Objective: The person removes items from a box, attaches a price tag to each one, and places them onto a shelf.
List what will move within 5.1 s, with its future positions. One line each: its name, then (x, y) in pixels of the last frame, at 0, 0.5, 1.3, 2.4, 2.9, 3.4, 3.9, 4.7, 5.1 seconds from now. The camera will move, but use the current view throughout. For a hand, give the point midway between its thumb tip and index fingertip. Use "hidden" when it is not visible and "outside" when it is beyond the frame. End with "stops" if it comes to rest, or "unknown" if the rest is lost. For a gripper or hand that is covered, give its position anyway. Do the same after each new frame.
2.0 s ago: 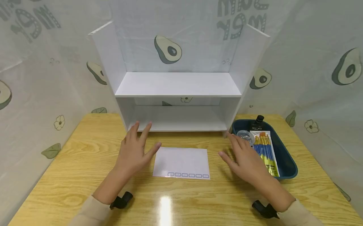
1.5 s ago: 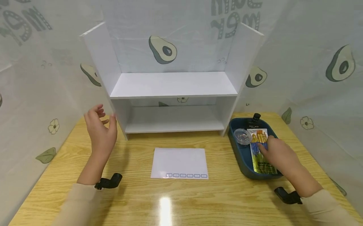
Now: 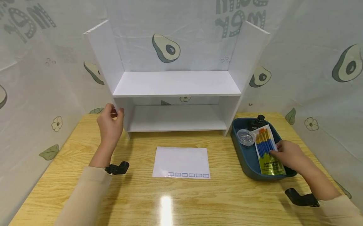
pack of paint brushes: (268, 151) (276, 145) (237, 145) (203, 157) (200, 158) (196, 160) (195, 162) (195, 171) (193, 173)
white sticker sheet: (181, 163) (181, 163) (181, 163) (181, 163) (180, 162) (177, 161) (161, 149) (178, 146) (185, 148)
small blue-bordered price tag: (171, 174) (171, 174) (171, 174) (171, 174) (171, 174) (172, 177) (160, 164) (177, 168) (182, 172)
left hand: (123, 110) (123, 111) (124, 113) (178, 152) (181, 155) (174, 151) (154, 143) (167, 141) (174, 142)
right hand: (277, 154) (287, 144) (247, 148) (214, 160) (210, 161) (208, 163) (206, 164) (206, 171) (202, 165)

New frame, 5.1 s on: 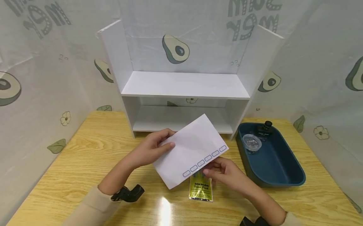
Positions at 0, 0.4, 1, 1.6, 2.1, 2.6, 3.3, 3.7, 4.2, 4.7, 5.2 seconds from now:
white sticker sheet: (191, 150) (195, 141) (191, 130) (179, 133) (178, 136) (181, 135) (167, 132) (164, 173) (158, 183) stops
small blue-bordered price tag: (187, 173) (190, 163) (190, 148) (195, 150) (194, 150) (193, 151) (201, 149) (204, 155) (206, 155) (205, 159) (201, 159)
left hand: (180, 143) (177, 137) (190, 143) (194, 144) (192, 143) (190, 141) (166, 131) (160, 149) (157, 158) (162, 154) (187, 160)
right hand: (206, 168) (208, 159) (208, 152) (201, 150) (201, 151) (201, 154) (209, 152) (212, 155) (213, 156) (212, 159) (207, 160)

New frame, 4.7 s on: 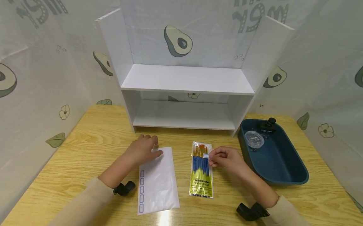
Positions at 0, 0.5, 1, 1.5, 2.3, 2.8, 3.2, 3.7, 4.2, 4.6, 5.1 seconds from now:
pack of paint brushes: (201, 169) (201, 169) (201, 169) (201, 169) (201, 169) (201, 169) (201, 169) (200, 171) (201, 170) (199, 163) (195, 149)
small blue-bordered price tag: (206, 156) (202, 156) (201, 157) (200, 157) (199, 158) (198, 158) (200, 159) (199, 159) (200, 159) (199, 152) (192, 137)
left hand: (163, 150) (188, 157) (195, 157) (195, 158) (194, 158) (193, 158) (194, 159) (194, 158) (195, 155) (194, 149) (185, 136)
right hand: (213, 156) (208, 157) (208, 157) (206, 157) (205, 159) (206, 159) (207, 158) (204, 158) (207, 158) (210, 162) (206, 169)

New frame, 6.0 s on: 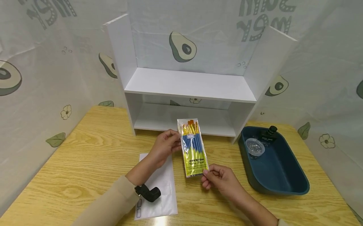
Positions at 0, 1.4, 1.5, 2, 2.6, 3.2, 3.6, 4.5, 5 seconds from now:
pack of paint brushes: (193, 148) (197, 120) (200, 110) (199, 87) (195, 80) (193, 83) stops
small blue-bordered price tag: (191, 136) (194, 106) (198, 97) (197, 77) (194, 72) (193, 76) stops
left hand: (184, 137) (134, 110) (134, 111) (133, 112) stops
right hand: (206, 174) (213, 150) (215, 139) (212, 110) (204, 96) (205, 101) (208, 113) (270, 127) (278, 131)

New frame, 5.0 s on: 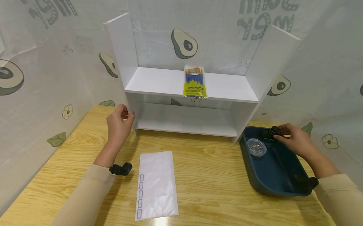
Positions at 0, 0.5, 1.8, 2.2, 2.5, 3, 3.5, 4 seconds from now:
black-capped glass ink bottle: (270, 135) (270, 134) (271, 135) (271, 132) (261, 135) (227, 153) (204, 166) (199, 166)
right hand: (280, 132) (276, 138) (278, 135) (281, 132) (274, 135) (237, 154) (212, 165) (206, 165)

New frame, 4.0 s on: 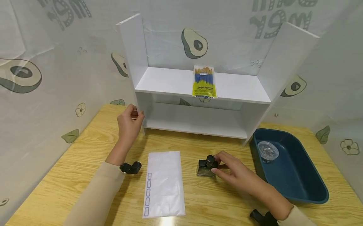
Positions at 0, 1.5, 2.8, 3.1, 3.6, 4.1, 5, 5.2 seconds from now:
white sticker sheet: (164, 183) (164, 183) (201, 141) (204, 134) (206, 129) (201, 129) (190, 130) (192, 129)
left hand: (144, 114) (164, 159) (178, 129) (182, 127) (198, 138) (199, 141) (203, 142) (203, 140)
right hand: (214, 167) (214, 166) (234, 141) (229, 140) (233, 132) (236, 132) (212, 148) (212, 149)

